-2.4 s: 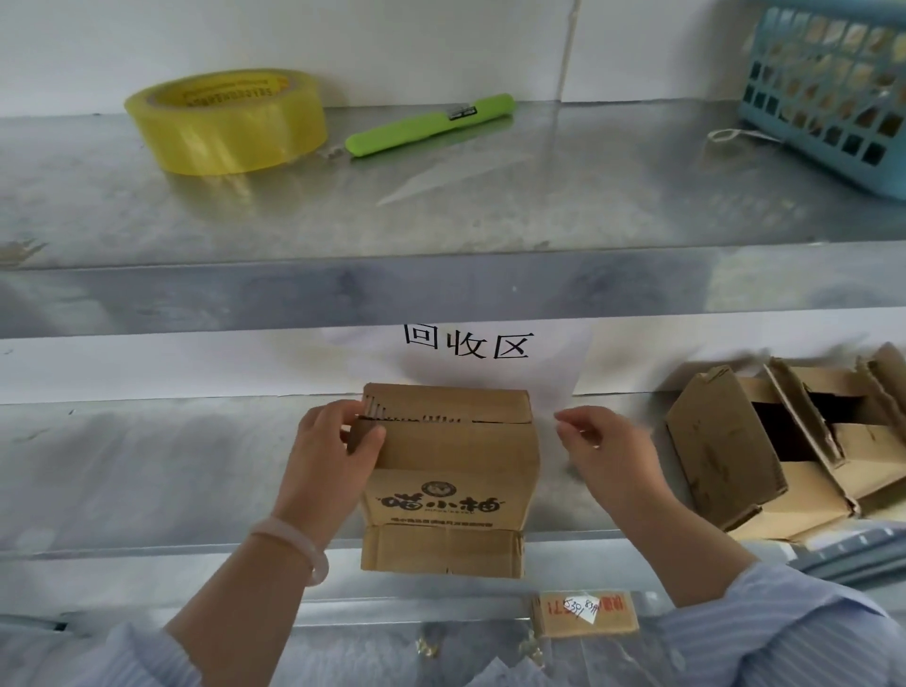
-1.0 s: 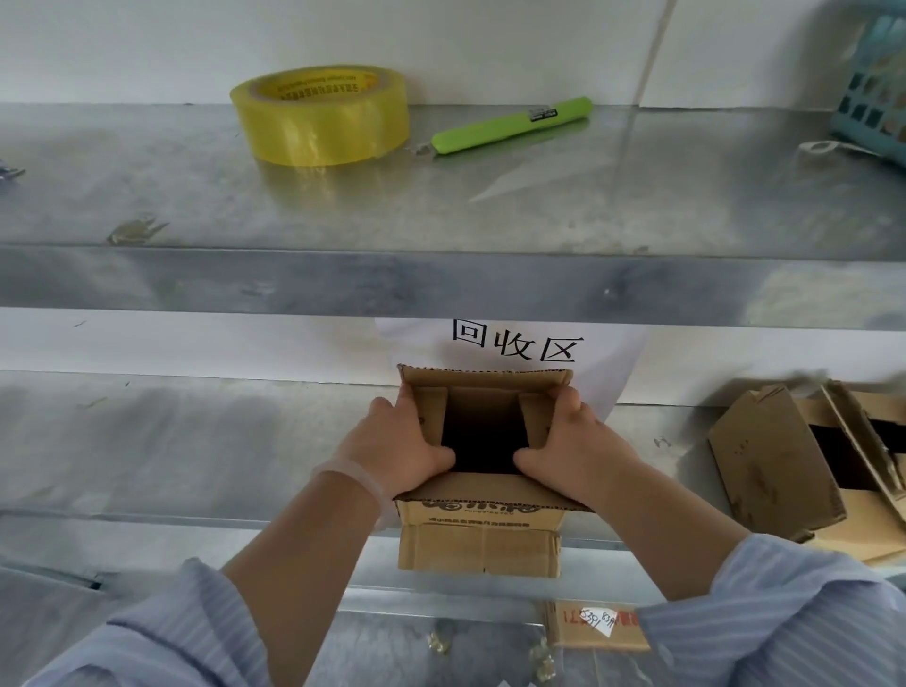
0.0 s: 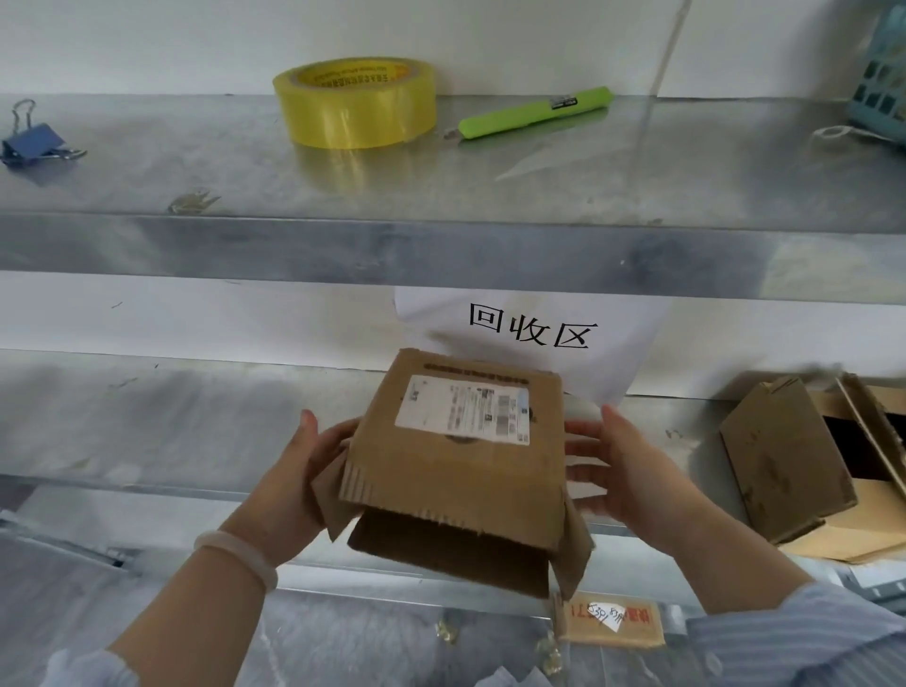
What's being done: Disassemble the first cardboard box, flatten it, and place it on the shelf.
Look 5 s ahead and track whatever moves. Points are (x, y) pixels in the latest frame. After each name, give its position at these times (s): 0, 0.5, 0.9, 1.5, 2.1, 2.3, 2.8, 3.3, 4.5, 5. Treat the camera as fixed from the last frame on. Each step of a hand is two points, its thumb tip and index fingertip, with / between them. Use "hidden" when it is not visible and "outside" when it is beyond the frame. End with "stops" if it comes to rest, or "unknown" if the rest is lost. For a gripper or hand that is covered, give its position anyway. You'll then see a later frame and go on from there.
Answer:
printed cardboard box with white shipping label: (456, 467) (485, 472) (511, 473) (486, 475) (462, 495) (464, 471) (418, 462) (449, 458) (454, 474) (453, 475)
left hand: (324, 411)/(382, 426) (431, 491)/(418, 433) (469, 495)/(427, 432) (393, 425)/(409, 425) (367, 383)/(374, 420) (355, 361)/(356, 402) (432, 376)/(414, 428) (430, 329)/(452, 311) (455, 480)/(442, 432) (447, 467)/(432, 420)
right hand: (594, 406)/(556, 435) (524, 485)/(549, 433) (553, 495)/(567, 450) (557, 479)/(565, 417) (536, 488)/(542, 430) (548, 475)/(553, 419) (519, 465)/(510, 401) (536, 456)/(525, 416) (468, 475)/(486, 448) (479, 463)/(508, 417)

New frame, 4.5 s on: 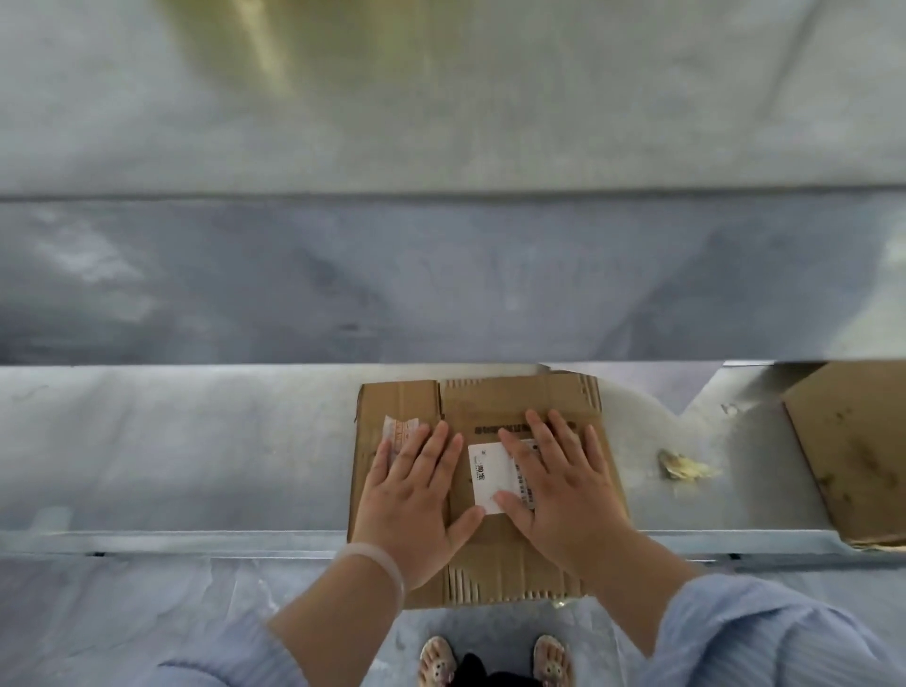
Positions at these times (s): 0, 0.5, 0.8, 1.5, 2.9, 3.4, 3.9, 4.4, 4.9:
printed cardboard box with white shipping label: (478, 484) (479, 489) (479, 491) (490, 491) (417, 498) (262, 510) outside outside outside
left hand: (485, 501)/(458, 431) (471, 481)/(444, 418) (452, 475)/(415, 411) (466, 471)/(441, 414) (396, 504)/(370, 442) (240, 524)/(208, 469) outside outside outside
right hand: (497, 485)/(510, 440) (510, 470)/(537, 405) (530, 469)/(577, 404) (481, 474)/(497, 412) (470, 497)/(510, 430) (347, 511)/(380, 424) (70, 524)/(141, 441) outside outside

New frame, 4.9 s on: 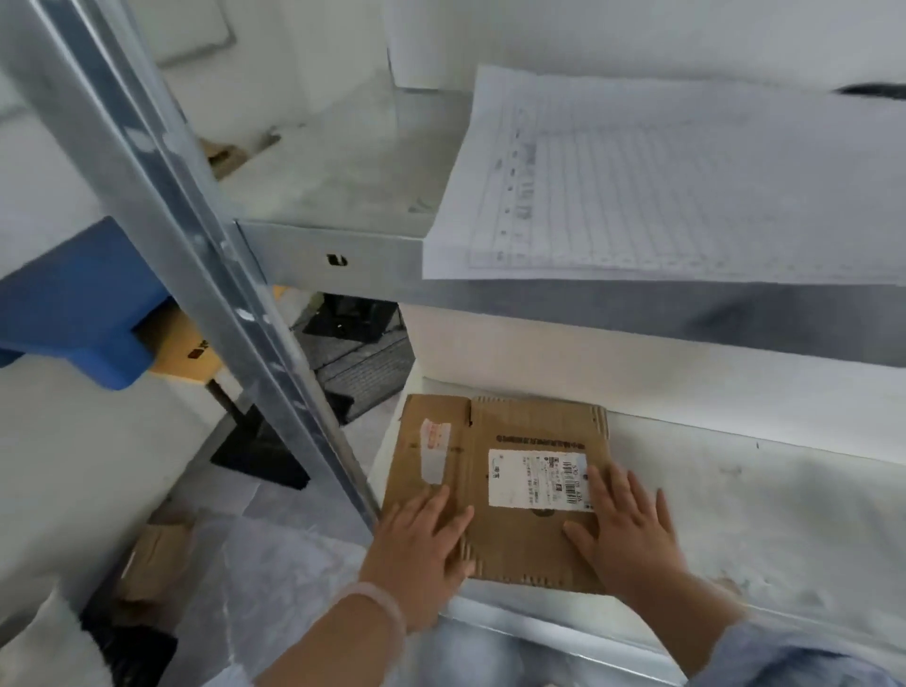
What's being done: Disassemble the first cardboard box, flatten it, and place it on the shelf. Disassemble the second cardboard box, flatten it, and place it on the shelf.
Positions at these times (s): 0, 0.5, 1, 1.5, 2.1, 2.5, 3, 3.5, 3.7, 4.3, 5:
printed cardboard box with white shipping label: (498, 489) (503, 470) (470, 424) stops
left hand: (476, 552)/(473, 496) (472, 530)/(476, 480) (710, 575)/(703, 517) outside outside outside outside outside outside outside outside
right hand: (566, 511)/(596, 459) (561, 523)/(583, 473) (804, 639)/(846, 569) unknown

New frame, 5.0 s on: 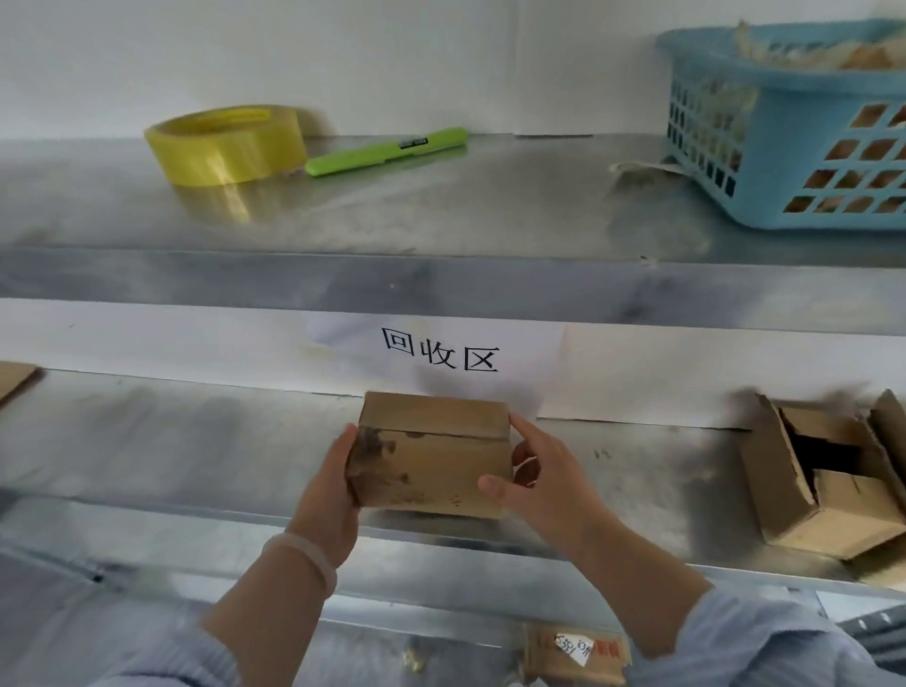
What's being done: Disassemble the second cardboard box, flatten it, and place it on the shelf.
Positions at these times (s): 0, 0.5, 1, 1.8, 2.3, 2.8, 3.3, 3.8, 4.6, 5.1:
small taped cardboard box with handwritten label: (432, 453) (523, 436) (653, 463) (647, 473) (647, 475) (646, 478) (643, 482) stops
left hand: (354, 426)/(382, 430) (445, 412)/(466, 419) (614, 434)/(616, 437) (599, 488)/(596, 477) (575, 451)/(582, 458) (563, 420)/(569, 422) (580, 422)/(580, 431) (581, 430)/(575, 438) (561, 422)/(574, 436) (586, 456)/(583, 464)
right hand: (476, 476)/(501, 406) (572, 448)/(609, 385) (695, 488)/(735, 439) (638, 508)/(627, 457) (635, 508)/(623, 459) (640, 490)/(624, 468) (641, 469)/(629, 437) stops

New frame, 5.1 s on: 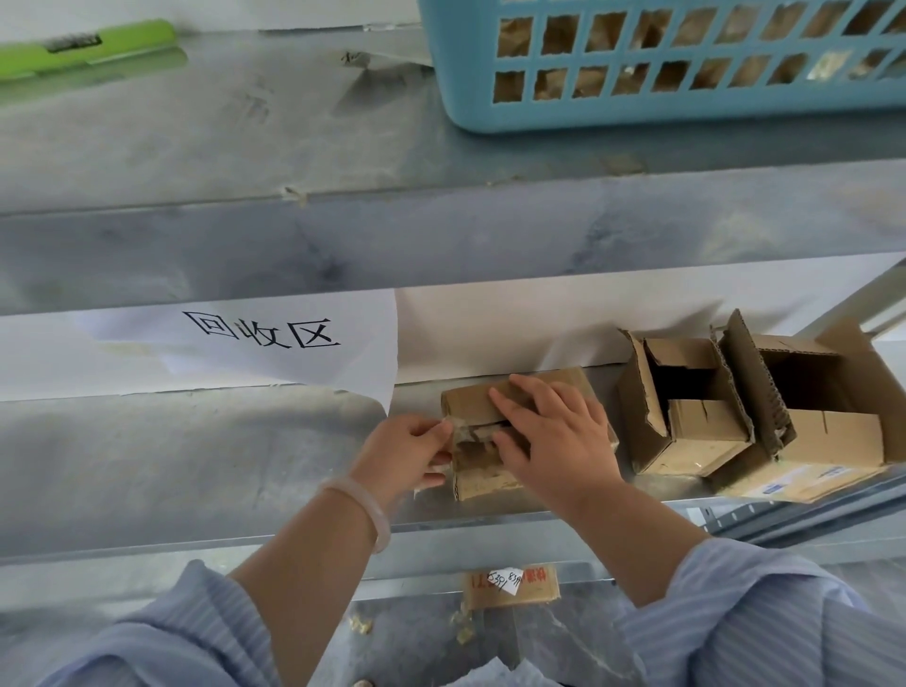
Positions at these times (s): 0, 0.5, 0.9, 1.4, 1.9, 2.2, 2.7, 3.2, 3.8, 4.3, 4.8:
left hand: (451, 422)/(453, 429) (470, 414)/(466, 415) (470, 417)/(479, 416) (482, 417)/(482, 410) (474, 436)/(480, 407) (475, 433)/(483, 407) (486, 436)/(481, 397) (500, 437)/(492, 394) (508, 439)/(506, 397) (491, 448)/(501, 426) (527, 444)/(528, 395)
right hand: (498, 428)/(494, 394) (491, 428)/(490, 392) (550, 432)/(584, 378) (483, 421)/(487, 396) (531, 406)/(530, 405) (511, 409)/(504, 389) (543, 406)/(554, 409) (525, 421)/(538, 413) (557, 410)/(552, 393) (568, 410)/(586, 408) (591, 419)/(594, 414)

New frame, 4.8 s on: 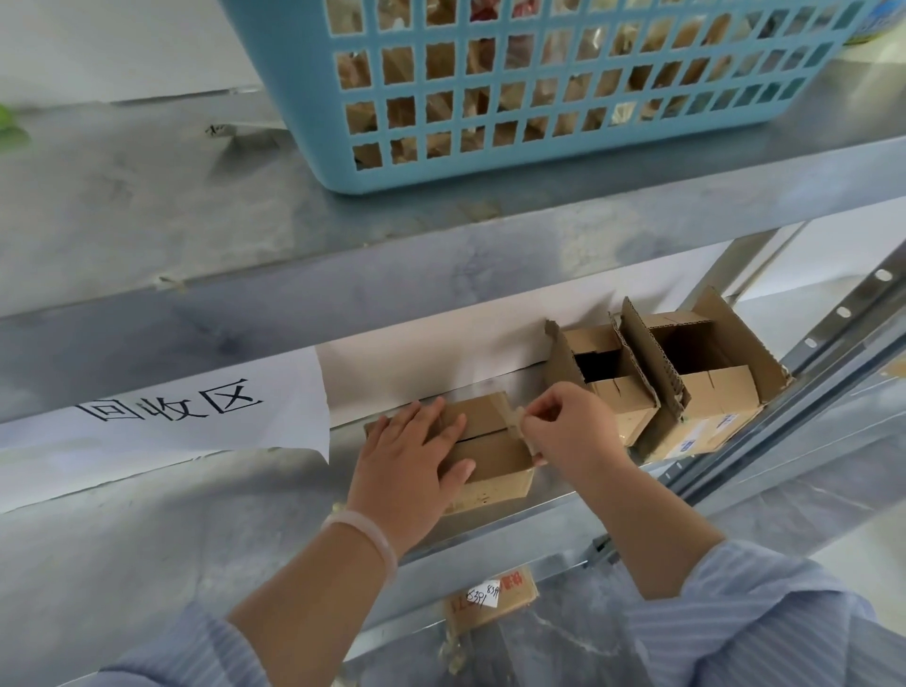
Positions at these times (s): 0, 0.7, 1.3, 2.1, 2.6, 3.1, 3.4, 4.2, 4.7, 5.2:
left hand: (470, 458)/(463, 411) (461, 469)/(461, 424) (457, 474)/(461, 422) (471, 461)/(460, 419) (470, 457)/(460, 413) (470, 457)/(460, 413) (468, 455)/(459, 411) (473, 443)/(454, 400) stops
right hand: (524, 420)/(526, 415) (513, 399)/(503, 396) (498, 408)/(501, 419) (516, 395)/(510, 399) (524, 402)/(507, 400) (510, 414)/(504, 406) (515, 413)/(508, 417) (522, 450)/(512, 450) (513, 463)/(520, 456) (522, 452)/(522, 456)

